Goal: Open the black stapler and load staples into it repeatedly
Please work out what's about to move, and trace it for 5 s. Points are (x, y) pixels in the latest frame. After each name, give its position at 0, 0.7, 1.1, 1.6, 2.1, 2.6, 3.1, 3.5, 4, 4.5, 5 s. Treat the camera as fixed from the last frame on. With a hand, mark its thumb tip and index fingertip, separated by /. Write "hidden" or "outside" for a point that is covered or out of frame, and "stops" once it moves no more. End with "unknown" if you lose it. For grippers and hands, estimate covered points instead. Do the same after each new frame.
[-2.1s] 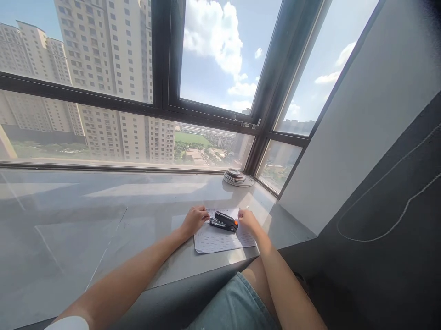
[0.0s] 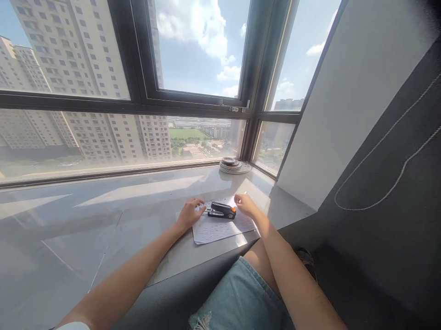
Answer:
black stapler: (222, 211) (221, 210) (221, 210) (221, 210) (228, 207) (246, 196) (248, 200) (248, 201) (246, 202) stops
handwritten paper sheets: (221, 222) (221, 222) (221, 222) (220, 223) (217, 220) (216, 217) (215, 220) (212, 219) (211, 218) (211, 221) (210, 218)
left hand: (204, 207)/(205, 205) (204, 209)/(204, 207) (210, 219)/(210, 206) (203, 205)/(202, 203) (192, 206)/(195, 206) (190, 199)/(192, 201) (190, 196)/(190, 204) (189, 194)/(187, 204) stops
right hand: (240, 205)/(235, 205) (221, 215)/(222, 211) (221, 215)/(221, 211) (222, 217)/(221, 211) (229, 211)/(229, 207) (253, 201)/(247, 196) (253, 204)/(248, 199) (254, 205)/(249, 202) (252, 207)/(245, 204) stops

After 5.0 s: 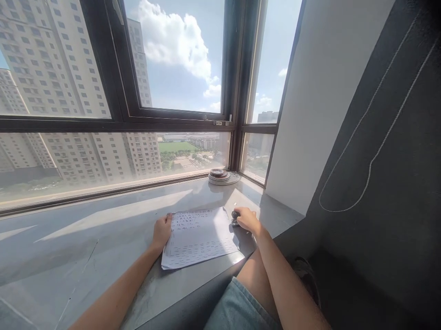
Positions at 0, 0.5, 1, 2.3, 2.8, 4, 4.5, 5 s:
left hand: (172, 214)/(172, 225) (170, 211)/(170, 223) (181, 218)/(179, 219) (181, 217)/(179, 213) stops
right hand: (243, 221)/(235, 220) (242, 222)/(236, 222) (242, 222)/(235, 221) (235, 213)/(235, 222) (234, 214)/(235, 223) (233, 216)/(234, 224) (231, 217)/(233, 221) (229, 218)/(231, 221)

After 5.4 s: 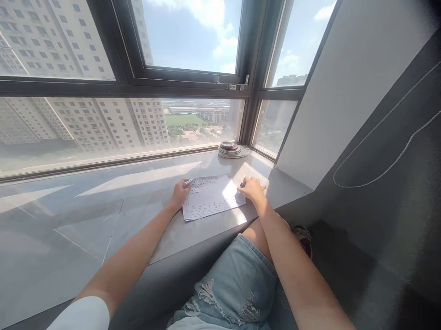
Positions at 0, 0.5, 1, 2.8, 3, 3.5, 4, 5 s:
black stapler: (248, 185) (251, 183) (220, 196) hidden (241, 189) (242, 189) (240, 190) (235, 190)
handwritten paper sheets: (211, 196) (213, 197) (215, 204) (235, 196) (235, 196) (235, 196) (235, 196) (228, 199)
left hand: (193, 185)/(191, 182) (193, 189)/(192, 181) (200, 190)/(199, 188) (208, 204)/(193, 206) (208, 203)/(193, 205) (208, 200)/(194, 204) (207, 196)/(194, 201) (202, 196)/(190, 200)
right hand: (241, 188)/(243, 185) (248, 180)/(249, 183) (215, 196)/(221, 195) unknown

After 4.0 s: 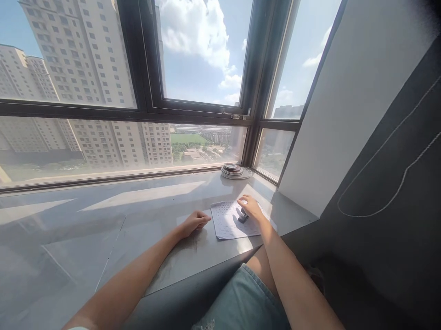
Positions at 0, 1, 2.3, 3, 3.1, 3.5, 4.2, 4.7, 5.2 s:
black stapler: (244, 213) (239, 213) (176, 232) (223, 220) (226, 218) (227, 218) (225, 219) (223, 217) (221, 216)
handwritten paper sheets: (240, 220) (232, 222) (166, 252) (215, 230) (219, 229) stops
left hand: (211, 217)/(198, 222) (207, 218)/(193, 221) (81, 206)/(103, 211) (131, 193)/(131, 206) (148, 192)/(143, 204) (208, 207)/(197, 215) (212, 224)/(199, 224) (208, 209)/(205, 215) (213, 214)/(210, 216)
right hand: (240, 198)/(239, 201) (241, 201)/(239, 200) (185, 219)/(181, 208) (231, 208)/(232, 201) (233, 207)/(235, 201) (239, 205)/(237, 200) (230, 213)/(222, 211) (226, 218)/(223, 214) (221, 220)/(220, 214)

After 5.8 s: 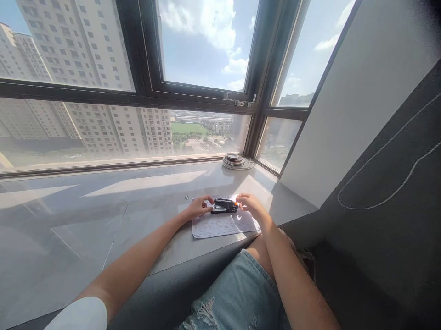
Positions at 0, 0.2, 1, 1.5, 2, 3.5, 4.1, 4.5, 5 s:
left hand: (214, 209)/(213, 205) (213, 211)/(214, 207) (213, 212)/(214, 208) (213, 213)/(215, 206) (213, 213)/(215, 206) (213, 203)/(215, 203) (211, 200)/(215, 199) stops
right hand: (239, 203)/(237, 201) (237, 203)/(234, 201) (233, 203)/(232, 203) (232, 203)/(232, 202) (228, 208)/(227, 200) (230, 204)/(225, 199) (232, 204)/(222, 199) (231, 201)/(221, 199) (232, 200)/(223, 199)

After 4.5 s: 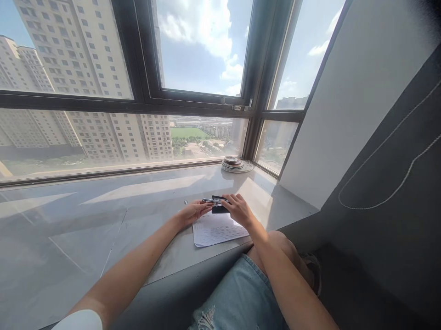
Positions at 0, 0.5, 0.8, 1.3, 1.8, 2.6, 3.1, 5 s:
black stapler: (221, 204) (222, 202) (222, 203) (222, 203) (227, 196) (223, 209) stops
left hand: (209, 204)/(213, 202) (209, 204)/(212, 202) (210, 205)/(213, 202) (209, 203)/(213, 202) (209, 204)/(211, 202) (210, 205)/(209, 204) (211, 208)/(209, 206) (185, 205)/(190, 201)
right hand: (231, 205)/(220, 204) (231, 204)/(222, 203) (232, 204)/(222, 203) (232, 203)/(223, 203) (233, 202)/(229, 197) (224, 214)/(226, 212) (221, 207)/(219, 205) (244, 200)/(243, 191)

